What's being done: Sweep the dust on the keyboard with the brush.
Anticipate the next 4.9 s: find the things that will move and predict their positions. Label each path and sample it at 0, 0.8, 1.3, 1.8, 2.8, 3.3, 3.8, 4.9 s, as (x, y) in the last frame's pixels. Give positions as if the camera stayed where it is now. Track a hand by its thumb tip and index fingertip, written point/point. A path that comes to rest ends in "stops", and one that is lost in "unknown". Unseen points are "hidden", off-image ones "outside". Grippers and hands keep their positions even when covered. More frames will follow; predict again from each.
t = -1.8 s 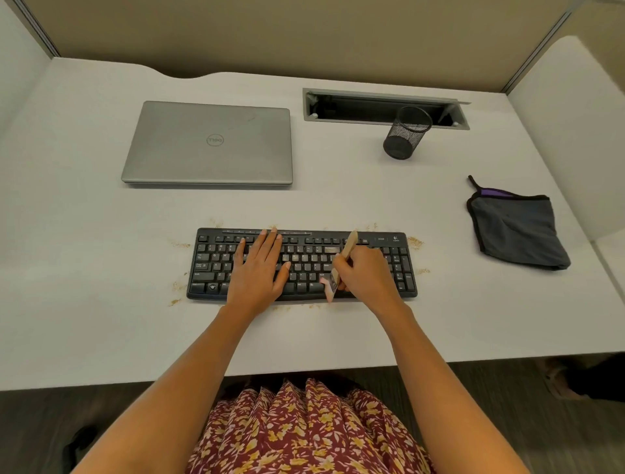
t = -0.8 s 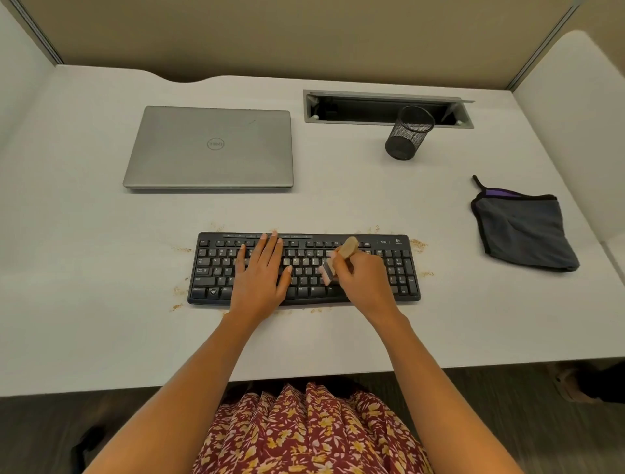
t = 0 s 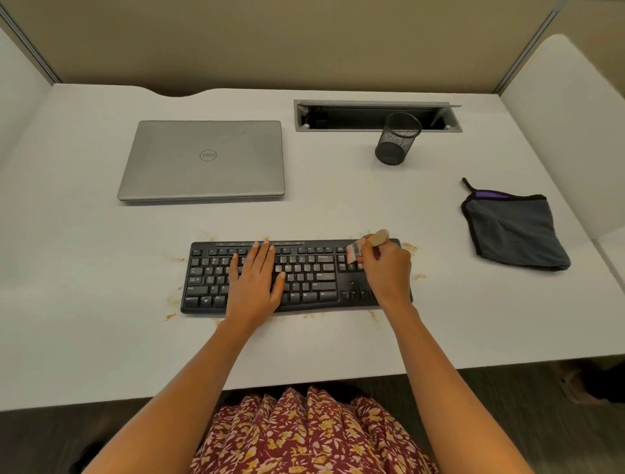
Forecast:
wooden-handled flat brush: (365, 246) (336, 243) (323, 241) (317, 233) (332, 237) (392, 235) (367, 253) (358, 273)
left hand: (281, 272)/(269, 246) (286, 273)/(271, 246) (285, 273)/(270, 246) (285, 274)/(270, 247) (283, 275)/(270, 247) (284, 275)/(270, 246) (286, 275)/(271, 248) (321, 281)/(310, 249)
right hand: (369, 239)/(364, 254) (333, 238)/(331, 243) (321, 236)/(319, 245) (317, 227)/(313, 231) (333, 236)/(326, 233) (390, 232)/(385, 233) (367, 250)/(362, 250) (357, 270)/(352, 275)

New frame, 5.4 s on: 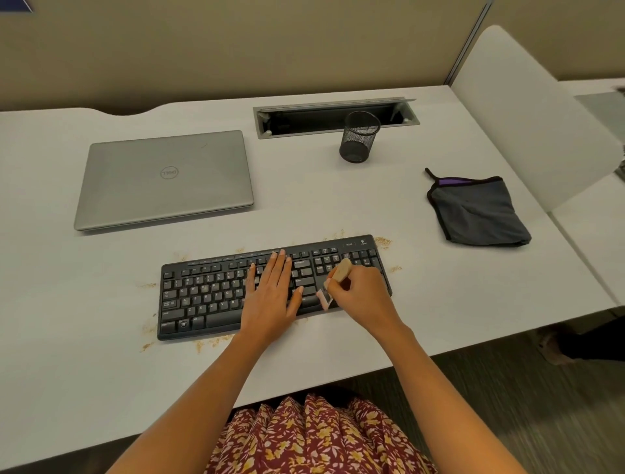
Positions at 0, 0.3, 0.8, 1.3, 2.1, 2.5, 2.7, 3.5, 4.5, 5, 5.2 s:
wooden-handled flat brush: (333, 282) (345, 282) (382, 261) (399, 259) (390, 245) (339, 247) (355, 245) (372, 238) (414, 264) (410, 263) (397, 265)
right hand: (331, 280)/(328, 289) (347, 277)/(341, 281) (381, 256)/(377, 258) (396, 255)/(394, 250) (384, 240)/(383, 240) (339, 244)/(336, 240) (356, 242)/(353, 238) (375, 235)/(373, 232) (412, 260)/(410, 260) (407, 261)/(406, 257) (396, 259)/(393, 262)

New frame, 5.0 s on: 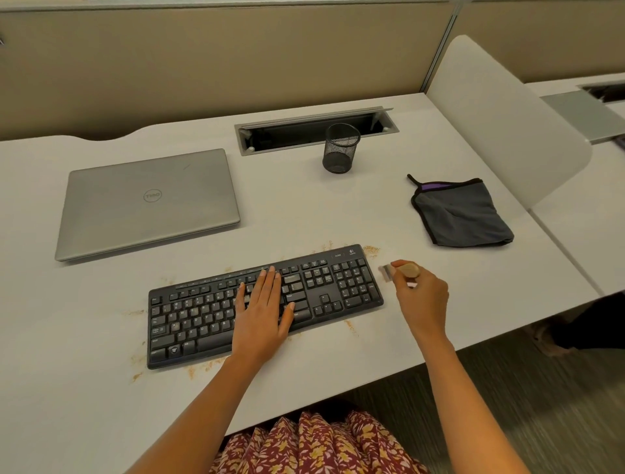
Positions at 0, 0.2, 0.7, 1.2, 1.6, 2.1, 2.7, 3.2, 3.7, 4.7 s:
wooden-handled flat brush: (398, 271) (385, 274) (367, 256) (360, 258) (385, 240) (375, 240) (294, 250) (190, 277) (140, 315) (265, 331)
left hand: (290, 302)/(274, 275) (289, 303)/(274, 275) (289, 302)/(274, 275) (289, 303)/(274, 276) (290, 302)/(274, 275) (289, 304)/(273, 272) (247, 325)/(234, 296) (165, 356)/(141, 325) (149, 377)/(122, 333) (204, 368)/(175, 299)
right hand: (395, 269)/(393, 265) (384, 268)/(381, 271) (366, 254)/(363, 253) (358, 253)/(354, 253) (383, 237)/(383, 232) (370, 238)/(371, 233) (286, 249)/(286, 256) (184, 276)/(191, 288) (133, 321)/(132, 312) (266, 332)/(264, 325)

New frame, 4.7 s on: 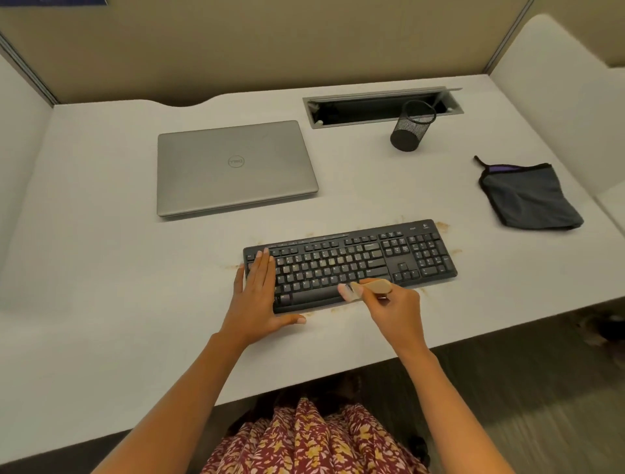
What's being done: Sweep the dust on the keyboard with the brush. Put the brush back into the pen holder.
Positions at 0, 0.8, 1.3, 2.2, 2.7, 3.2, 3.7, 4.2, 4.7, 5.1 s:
wooden-handled flat brush: (364, 288) (483, 262) (492, 239) (484, 214) (475, 209) (464, 184) (451, 177) (447, 170) stops
left hand: (308, 316)/(273, 256) (372, 286)/(341, 237) (410, 269)/(378, 227) (456, 230)/(447, 219) (480, 207)/(479, 214) (471, 186)/(473, 184) (459, 174)/(448, 171) (459, 167)/(451, 162) (460, 168)/(451, 164) (457, 176)/(445, 166)
right hand: (365, 289)/(362, 283) (487, 258)/(484, 257) (495, 236)/(496, 228) (494, 212)/(496, 205) (488, 210)/(494, 205) (483, 187)/(482, 186) (469, 175)/(466, 173) (463, 168)/(458, 168) (464, 166)/(458, 166) (474, 168)/(469, 166)

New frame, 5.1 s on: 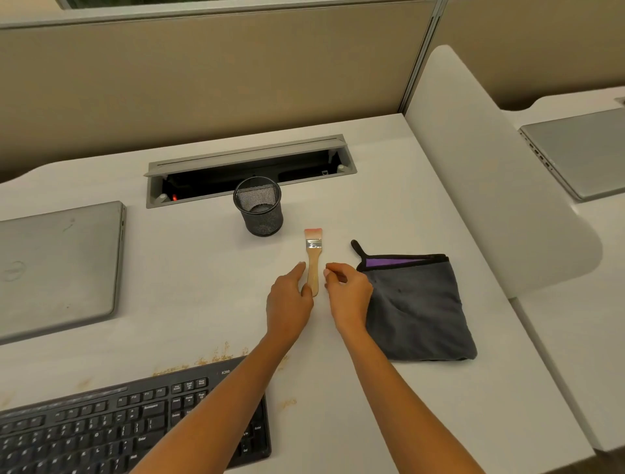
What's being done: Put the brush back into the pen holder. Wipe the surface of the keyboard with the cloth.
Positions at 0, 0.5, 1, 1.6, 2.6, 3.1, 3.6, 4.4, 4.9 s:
dark grey and purple cloth: (416, 308) (404, 305) (408, 305) (377, 307) (374, 317) (312, 361) (190, 440) (183, 417) (177, 418)
left hand: (308, 282)/(301, 262) (330, 300)/(322, 273) (391, 344)/(390, 301) (341, 322)/(350, 293) (358, 337)/(351, 293) (266, 341)/(244, 284) (115, 444)/(145, 378) (73, 411)/(76, 374) (41, 447)/(41, 396)
right hand: (332, 270)/(329, 264) (438, 302)/(461, 296) (442, 305)/(446, 315) (357, 311)/(366, 311) (374, 314)/(378, 310) (294, 360)/(294, 354) (163, 455)/(152, 440) (155, 421)/(213, 384) (121, 426)/(199, 388)

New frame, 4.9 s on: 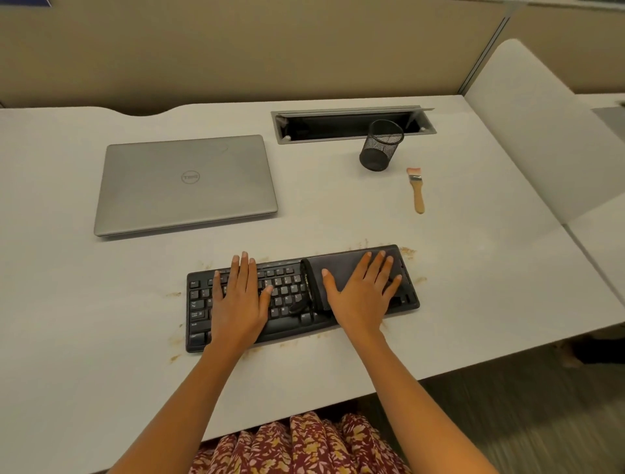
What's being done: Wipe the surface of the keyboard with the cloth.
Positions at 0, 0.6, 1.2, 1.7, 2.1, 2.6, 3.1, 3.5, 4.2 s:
dark grey and purple cloth: (350, 280) (327, 288) (363, 279) (328, 285) (354, 276) (335, 287) (347, 277) (343, 277) (355, 278)
right hand: (326, 272)/(371, 255) (308, 280)/(331, 258) (338, 271)/(360, 252) (303, 279)/(328, 256) (332, 266)/(355, 246) (307, 284)/(330, 260) (336, 261)/(350, 250) (329, 260)/(356, 243) (339, 262)/(382, 249)

